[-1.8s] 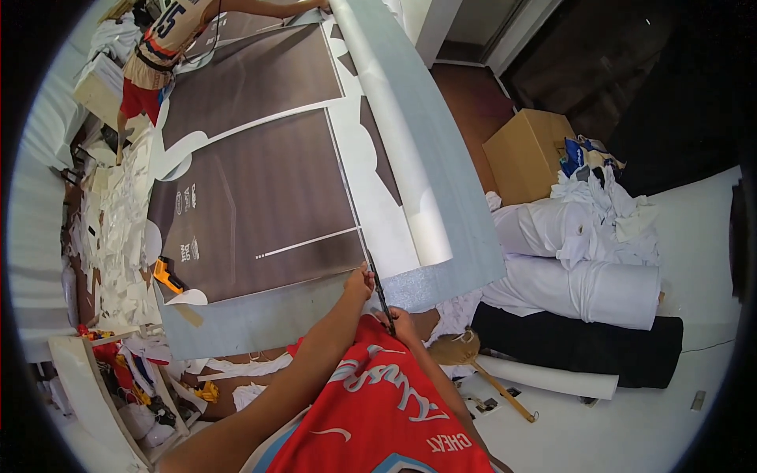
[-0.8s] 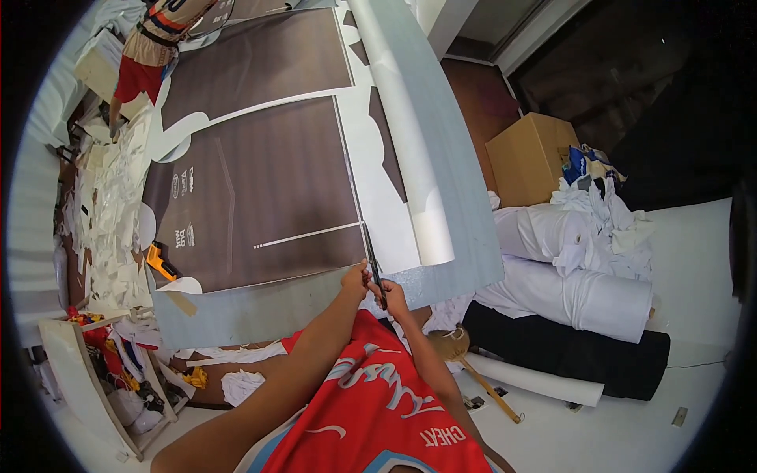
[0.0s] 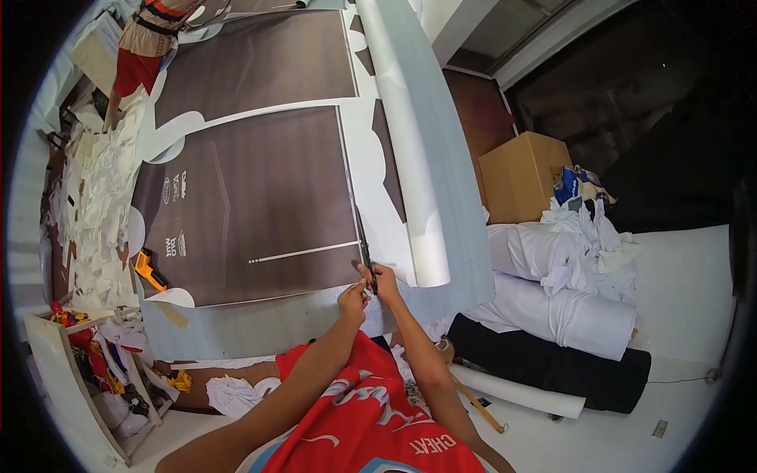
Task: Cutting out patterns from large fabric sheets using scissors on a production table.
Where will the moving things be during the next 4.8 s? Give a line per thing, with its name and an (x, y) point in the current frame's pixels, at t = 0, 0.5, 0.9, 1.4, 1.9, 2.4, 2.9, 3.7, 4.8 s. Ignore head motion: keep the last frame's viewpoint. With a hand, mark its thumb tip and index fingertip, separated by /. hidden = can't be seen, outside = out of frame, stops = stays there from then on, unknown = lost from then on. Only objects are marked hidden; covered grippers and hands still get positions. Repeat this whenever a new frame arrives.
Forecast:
black scissors: (367, 255) (359, 230) (356, 206) (353, 176) (349, 154) (351, 134) (391, 278) (381, 287) (379, 300)
brown printed pattern panel with white back: (251, 213) (249, 212) (249, 210) (251, 210) (249, 210) (252, 208) (242, 214) (221, 212) (215, 214)
orange infrared thermometer: (148, 270) (148, 270) (148, 270) (148, 270) (148, 270) (148, 270) (148, 270) (143, 263) (240, 325)
left hand: (364, 280)/(364, 285) (360, 281)/(360, 287) (360, 283)/(359, 290) (360, 287)/(362, 292) (360, 287)/(362, 293) (365, 284)/(366, 290) (362, 281)/(367, 287) (170, 255)/(153, 247) (231, 330)/(236, 310)
right hand: (358, 265)/(369, 280) (351, 239)/(361, 254) (346, 218)/(357, 233) (343, 188)/(350, 200) (337, 161)/(345, 174) (341, 151)/(347, 165) (387, 302)/(398, 298) (361, 298)/(382, 275) (317, 270)/(336, 246)

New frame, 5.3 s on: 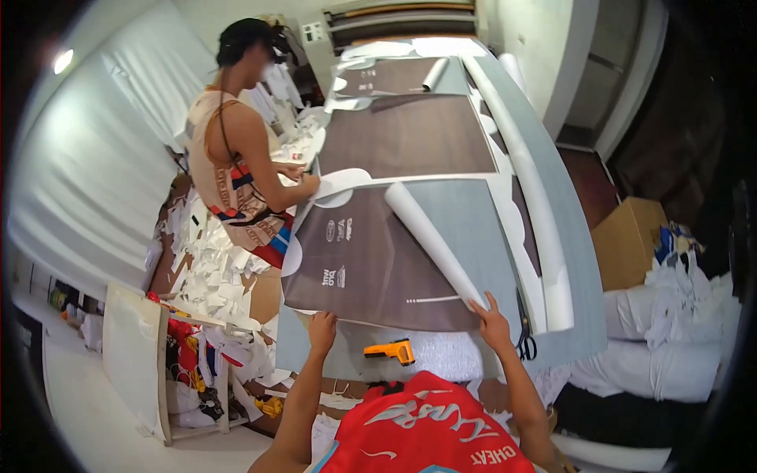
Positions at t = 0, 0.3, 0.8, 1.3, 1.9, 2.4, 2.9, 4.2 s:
brown printed pattern panel with white back: (376, 260) (379, 273) (335, 328) (259, 368) (225, 363) (186, 330) (163, 348) (171, 374)
left hand: (335, 321)/(334, 317) (311, 331)/(308, 329) (200, 389)/(195, 385) (150, 433)/(144, 432) (169, 445)/(167, 446) (147, 402)/(148, 405) (151, 411)/(155, 413) (177, 437)/(181, 440)
right hand: (485, 321)/(474, 302) (498, 317)/(492, 317) (473, 338)/(449, 314) (313, 344)/(300, 312) (180, 251)/(182, 250) (138, 250)/(139, 250) (102, 315)/(101, 313) (175, 326)/(180, 326)

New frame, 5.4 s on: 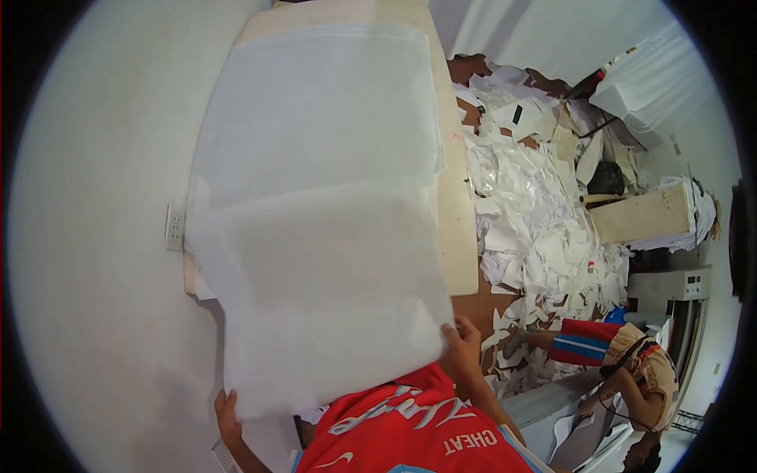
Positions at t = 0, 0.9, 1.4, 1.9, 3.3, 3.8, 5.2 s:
brown printed pattern panel with white back: (325, 302) (309, 268) (318, 221) (305, 224) (317, 166) (305, 146) (312, 167)
left hand: (232, 393)/(230, 384) (173, 347)/(172, 334) (180, 310)/(181, 293) (204, 312)/(205, 300) (223, 160)/(220, 159) (259, 220)/(250, 194) (431, 237)/(436, 213)
right hand: (443, 328)/(441, 321) (384, 178)/(385, 173) (374, 131)/(380, 132) (432, 160)/(449, 150) (426, 136)/(435, 127) (350, 236)/(362, 209) (405, 361)/(421, 351)

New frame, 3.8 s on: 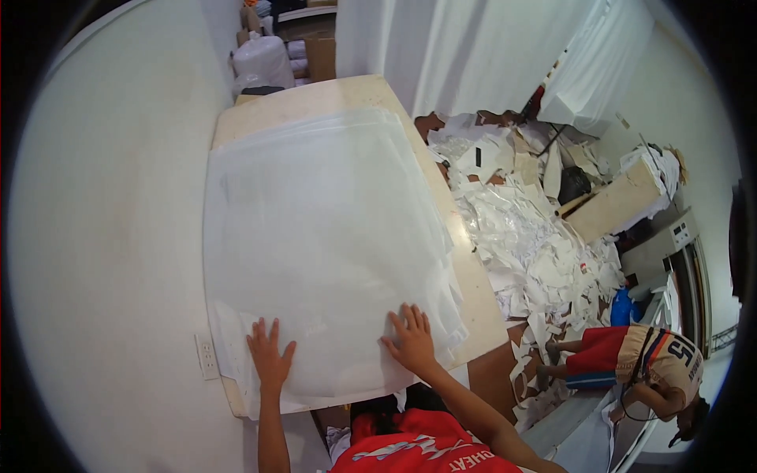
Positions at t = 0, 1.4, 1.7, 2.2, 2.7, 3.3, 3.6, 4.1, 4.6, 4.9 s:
brown printed pattern panel with white back: (331, 272) (348, 294) (348, 294) hidden hidden hidden hidden hidden hidden hidden
left hand: (295, 344)/(278, 321) (459, 319)/(459, 298) (499, 381)/(503, 370) (506, 428)/(509, 417) (548, 447)/(561, 438) (550, 456)/(565, 443) (547, 455)/(564, 442) (549, 453)/(565, 442) outside/(535, 463) outside/(535, 466)
right hand: (388, 339)/(393, 313) (462, 421)/(472, 409) (480, 454)/(484, 452) outside outside outside outside outside outside outside

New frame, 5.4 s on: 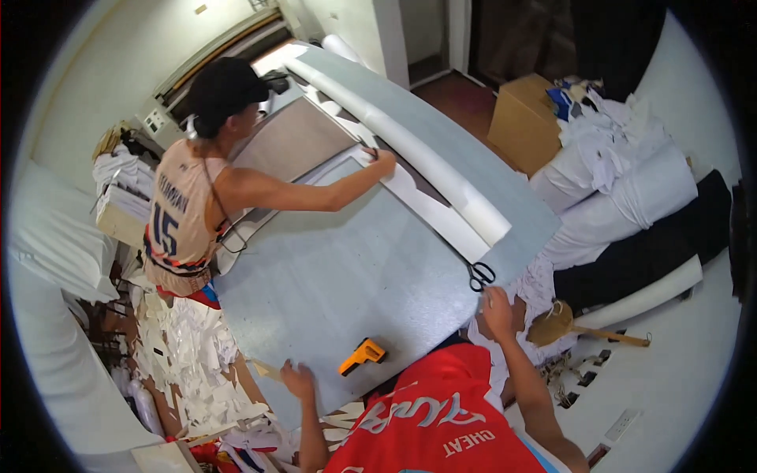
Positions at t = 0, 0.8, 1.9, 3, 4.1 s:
black scissors: (471, 267) (517, 304) (502, 238) (521, 271) (465, 239)
long curled white pattern sheet: (420, 171) (424, 173) (409, 144) (421, 164) (395, 147)
left hand: (306, 365)/(293, 358) (451, 262)/(451, 268) (449, 275)/(451, 281) stops
right hand: (486, 296)/(487, 289) (522, 333)/(527, 329) (503, 265)/(515, 264) (523, 290)/(529, 296) (480, 273)/(481, 262)

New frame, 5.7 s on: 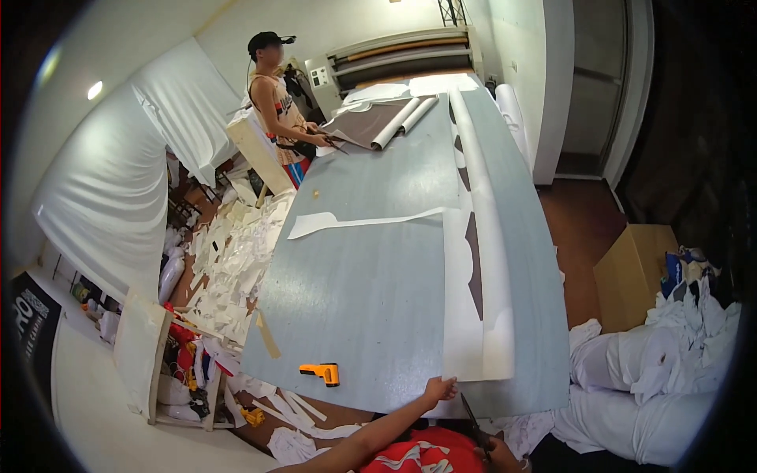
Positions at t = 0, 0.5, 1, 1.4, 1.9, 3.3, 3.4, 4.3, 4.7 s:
black scissors: (475, 426) (473, 405) (475, 406) (484, 415) (483, 403) (486, 393) (488, 391) (488, 406) (481, 370)
long curled white pattern sheet: (480, 236) (477, 255) (484, 260) (489, 250) (483, 244) (479, 242) stops
right hand: (474, 448)/(477, 450) (467, 430)/(472, 434) (465, 422)/(470, 429) (474, 436)/(478, 441) (473, 422)/(477, 427) (482, 408)/(486, 416) (483, 409)/(486, 415) (486, 429)/(487, 429) (475, 403)/(486, 401)

